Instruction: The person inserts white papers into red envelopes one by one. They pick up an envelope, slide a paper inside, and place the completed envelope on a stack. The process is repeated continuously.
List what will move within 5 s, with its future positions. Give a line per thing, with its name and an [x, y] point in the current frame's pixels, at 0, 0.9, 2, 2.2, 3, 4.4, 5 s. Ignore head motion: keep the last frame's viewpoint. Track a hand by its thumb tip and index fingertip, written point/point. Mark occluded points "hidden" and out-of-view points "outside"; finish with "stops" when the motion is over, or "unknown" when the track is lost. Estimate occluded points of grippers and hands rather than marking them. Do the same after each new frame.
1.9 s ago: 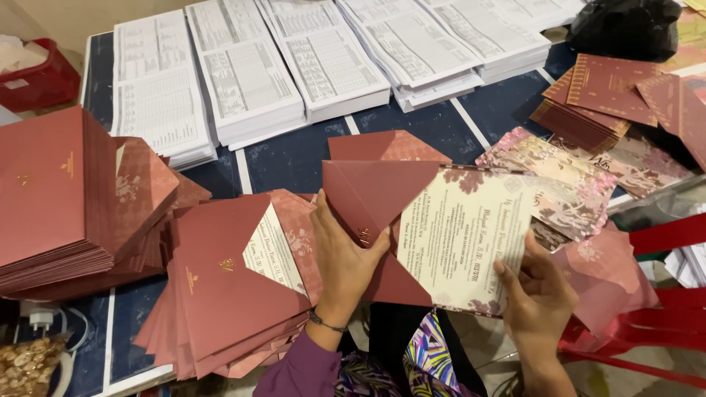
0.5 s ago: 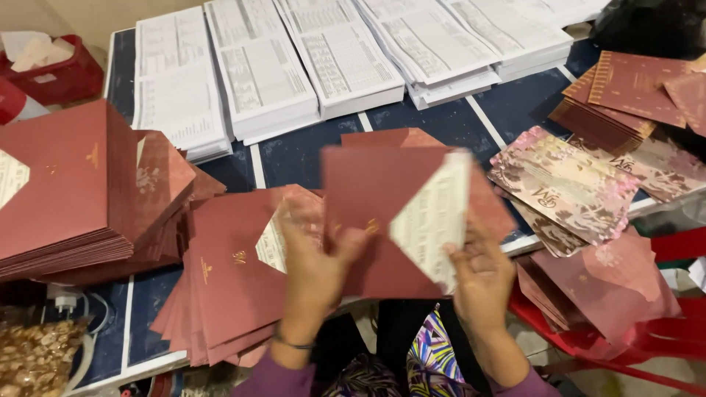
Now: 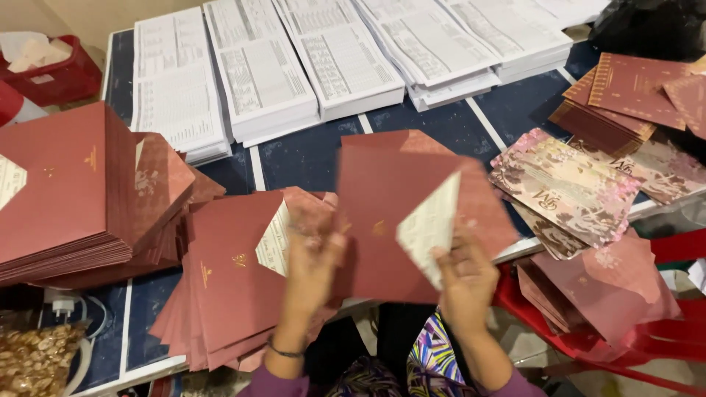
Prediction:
red envelope: [403, 226] [258, 252] [277, 252] [277, 252] [277, 252] hidden hidden
cream floral invitation card: [430, 229] [275, 241] [326, 232] [345, 228] [345, 228] hidden hidden
red envelope: [395, 141] [399, 174] [302, 190] [260, 199] [405, 214] [272, 244] [268, 259]
cream floral invitation card: [565, 184] [565, 184] [565, 184] [565, 184] [648, 175] [296, 236] [281, 241]
red envelope: hidden hidden [414, 247] [428, 208] [402, 141] [402, 141] [432, 169]
left hand: [349, 239]/[321, 203] [240, 263]/[234, 236] [299, 203]/[285, 196] [273, 213]/[279, 204] [387, 218]/[314, 184] [277, 246]/[196, 211] [301, 250]/[262, 216]
right hand: [425, 254]/[436, 242] [402, 213]/[420, 195] [405, 315]/[402, 262] [429, 248]/[421, 225] [686, 226]/[701, 230] [455, 232]/[466, 205] [434, 203]/[447, 204]

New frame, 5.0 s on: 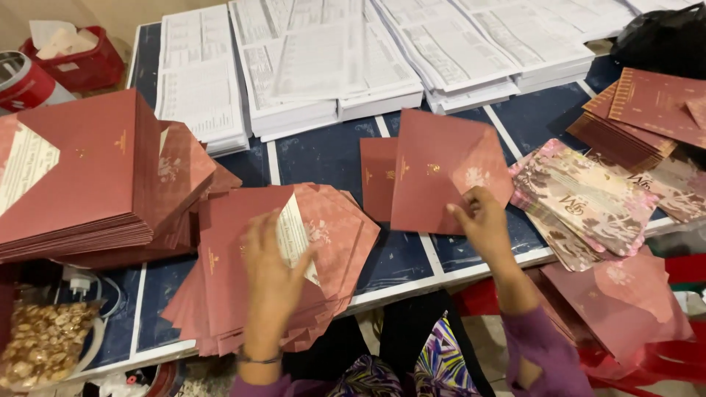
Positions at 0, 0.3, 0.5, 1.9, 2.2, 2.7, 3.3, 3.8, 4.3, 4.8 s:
red envelope: [281, 251] [263, 249] [263, 249] [263, 249] [263, 249] [263, 249] hidden hidden hidden hidden
red envelope: [447, 173] [421, 225] [432, 225] [424, 230] [421, 236] [427, 253] [302, 244] [291, 250] stops
cream floral invitation card: [585, 193] [585, 193] [585, 193] [612, 196] [514, 246] [477, 254] [306, 229] stops
red envelope: [377, 176] [377, 176] [377, 176] [377, 176] [377, 176] [377, 176] [377, 176] [425, 169] [423, 224] [540, 177]
left hand: [315, 245]/[278, 209] [407, 237]/[315, 194] [402, 232]/[318, 194] [404, 225]/[327, 189] [412, 232]/[345, 190] [425, 251]/[357, 201] [283, 238]/[226, 192] [289, 243]/[248, 213] [390, 238]/[326, 192] [437, 219]/[439, 207]
right hand: [446, 207]/[459, 210] [416, 283]/[427, 282] [435, 284]/[443, 281] [646, 235]/[649, 261] [555, 268]/[572, 231] [501, 271]/[511, 246] [441, 219]/[459, 193] [431, 202]/[439, 197] [441, 279]/[444, 264] [524, 243]/[532, 237]

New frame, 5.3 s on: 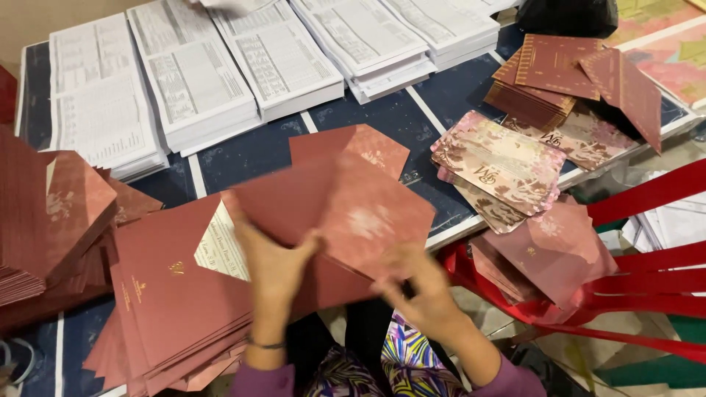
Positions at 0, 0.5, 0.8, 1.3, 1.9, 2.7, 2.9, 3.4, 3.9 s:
red envelope: [329, 229] [239, 221] [259, 222] [294, 231] [281, 240] [302, 246] [326, 248] [198, 268] [194, 265]
cream floral invitation card: [499, 161] [499, 161] [499, 161] [497, 156] [428, 206] [375, 228] [352, 244] [217, 248] [224, 245]
red envelope: [363, 223] [375, 212] [396, 204] [396, 204] hidden hidden hidden [369, 209] [362, 224]
left hand: [313, 229]/[237, 201] [213, 231]/[161, 215] [238, 230]/[160, 223] [297, 231]/[208, 207] [319, 220]/[237, 202] [341, 232]/[257, 196] [339, 239]/[253, 202] [221, 255]/[153, 232] [366, 228]/[268, 186]
right hand: [378, 281]/[387, 270] [408, 249]/[398, 240] [479, 188]/[502, 165] [490, 189]/[497, 177] [481, 227]/[491, 192] [421, 236]/[421, 205] [377, 249]/[379, 226] [388, 246]/[396, 227] [382, 279]/[397, 273]

